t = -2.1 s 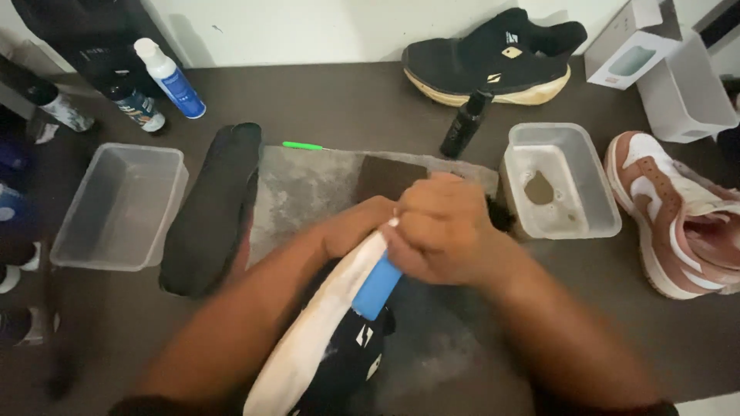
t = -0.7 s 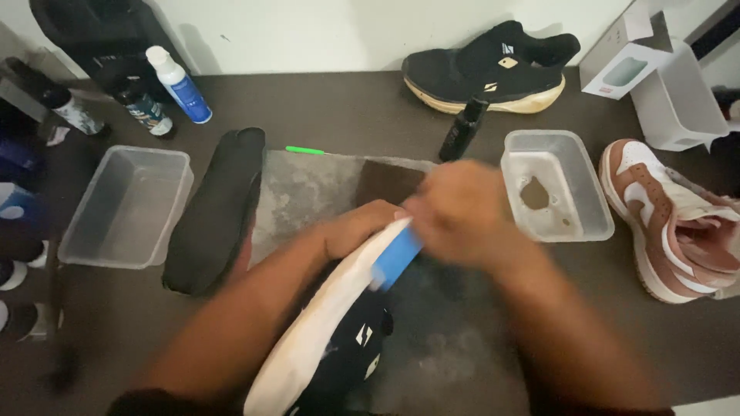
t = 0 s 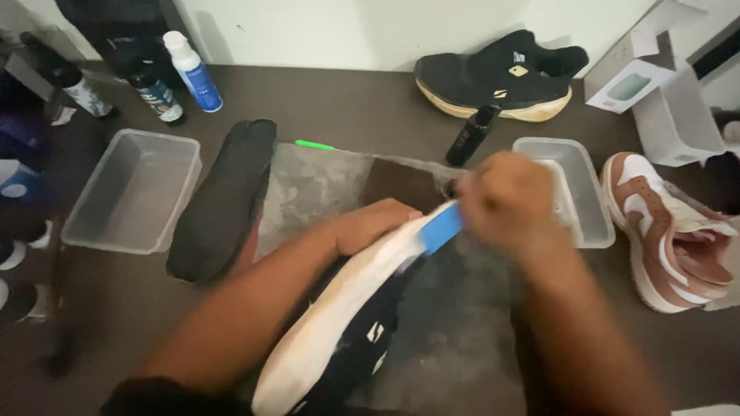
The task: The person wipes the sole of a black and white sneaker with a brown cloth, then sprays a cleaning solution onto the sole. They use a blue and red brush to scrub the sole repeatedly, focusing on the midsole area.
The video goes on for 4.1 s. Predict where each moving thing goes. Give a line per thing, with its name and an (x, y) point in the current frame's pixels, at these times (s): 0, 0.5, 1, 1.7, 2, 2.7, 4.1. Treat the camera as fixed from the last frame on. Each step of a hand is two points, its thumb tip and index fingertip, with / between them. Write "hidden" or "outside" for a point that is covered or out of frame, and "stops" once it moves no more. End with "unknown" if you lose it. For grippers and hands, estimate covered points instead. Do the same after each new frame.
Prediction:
black sneaker with white sole: (345, 314) (331, 322) (345, 318) (335, 318) (334, 321) (335, 324) (344, 316)
blue scrub brush: (444, 228) (384, 281) (432, 247) (398, 271) (383, 285) (399, 276) (457, 219)
left hand: (420, 210)/(405, 238) (418, 211)/(406, 241) (423, 209)/(410, 238) (410, 224)/(412, 237) (417, 219)/(411, 241) (417, 226)/(408, 244) (418, 219)/(412, 244)
right hand: (461, 176)/(480, 203) (406, 216)/(423, 234) (438, 197)/(458, 217) (420, 210)/(437, 229) (403, 218)/(421, 235) (421, 210)/(441, 229) (462, 178)/(490, 208)

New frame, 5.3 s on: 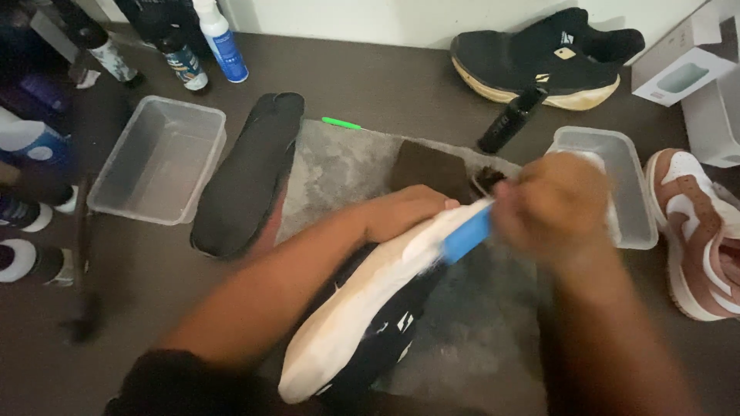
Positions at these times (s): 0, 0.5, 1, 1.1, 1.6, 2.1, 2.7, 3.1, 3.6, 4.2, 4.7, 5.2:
blue scrub brush: (468, 233) (376, 325) (384, 317) (439, 262) (360, 319) (338, 342) (401, 277) (405, 278) (337, 322) (406, 276) (335, 318) (457, 232)
left hand: (456, 204)/(427, 217) (453, 206)/(428, 225) (449, 217)/(426, 230) (445, 223)/(429, 229) (452, 208)/(424, 228) (454, 208)/(422, 229) (453, 206)/(428, 231) (451, 207)/(435, 232) (453, 206)/(426, 231) (446, 209)/(423, 229) (449, 210)/(430, 223) (444, 205)/(427, 224)
right hand: (492, 189)/(515, 216) (463, 273)/(478, 270) (404, 280)/(418, 282) (457, 232)/(474, 239) (386, 285)/(397, 288) (372, 304)/(375, 298) (429, 247)/(452, 278) (428, 251)/(454, 290) (386, 287)/(386, 293) (447, 244)/(461, 278) (385, 287)/(392, 293) (468, 188)/(500, 207)

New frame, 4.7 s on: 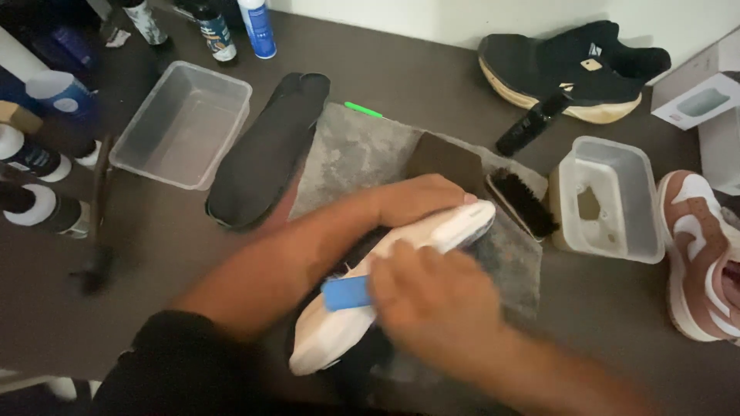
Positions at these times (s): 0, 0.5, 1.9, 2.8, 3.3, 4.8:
black sneaker with white sole: (377, 287) (371, 288) (378, 283) (370, 283) (359, 286) (369, 290)
blue scrub brush: (351, 292) (477, 224) (477, 230) (474, 221) (422, 260) (453, 245)
right hand: (403, 268)/(410, 274) (493, 181)/(523, 203) (501, 188)/(521, 211) (525, 167)/(543, 197) (471, 196)/(487, 214) (484, 182)/(507, 216)

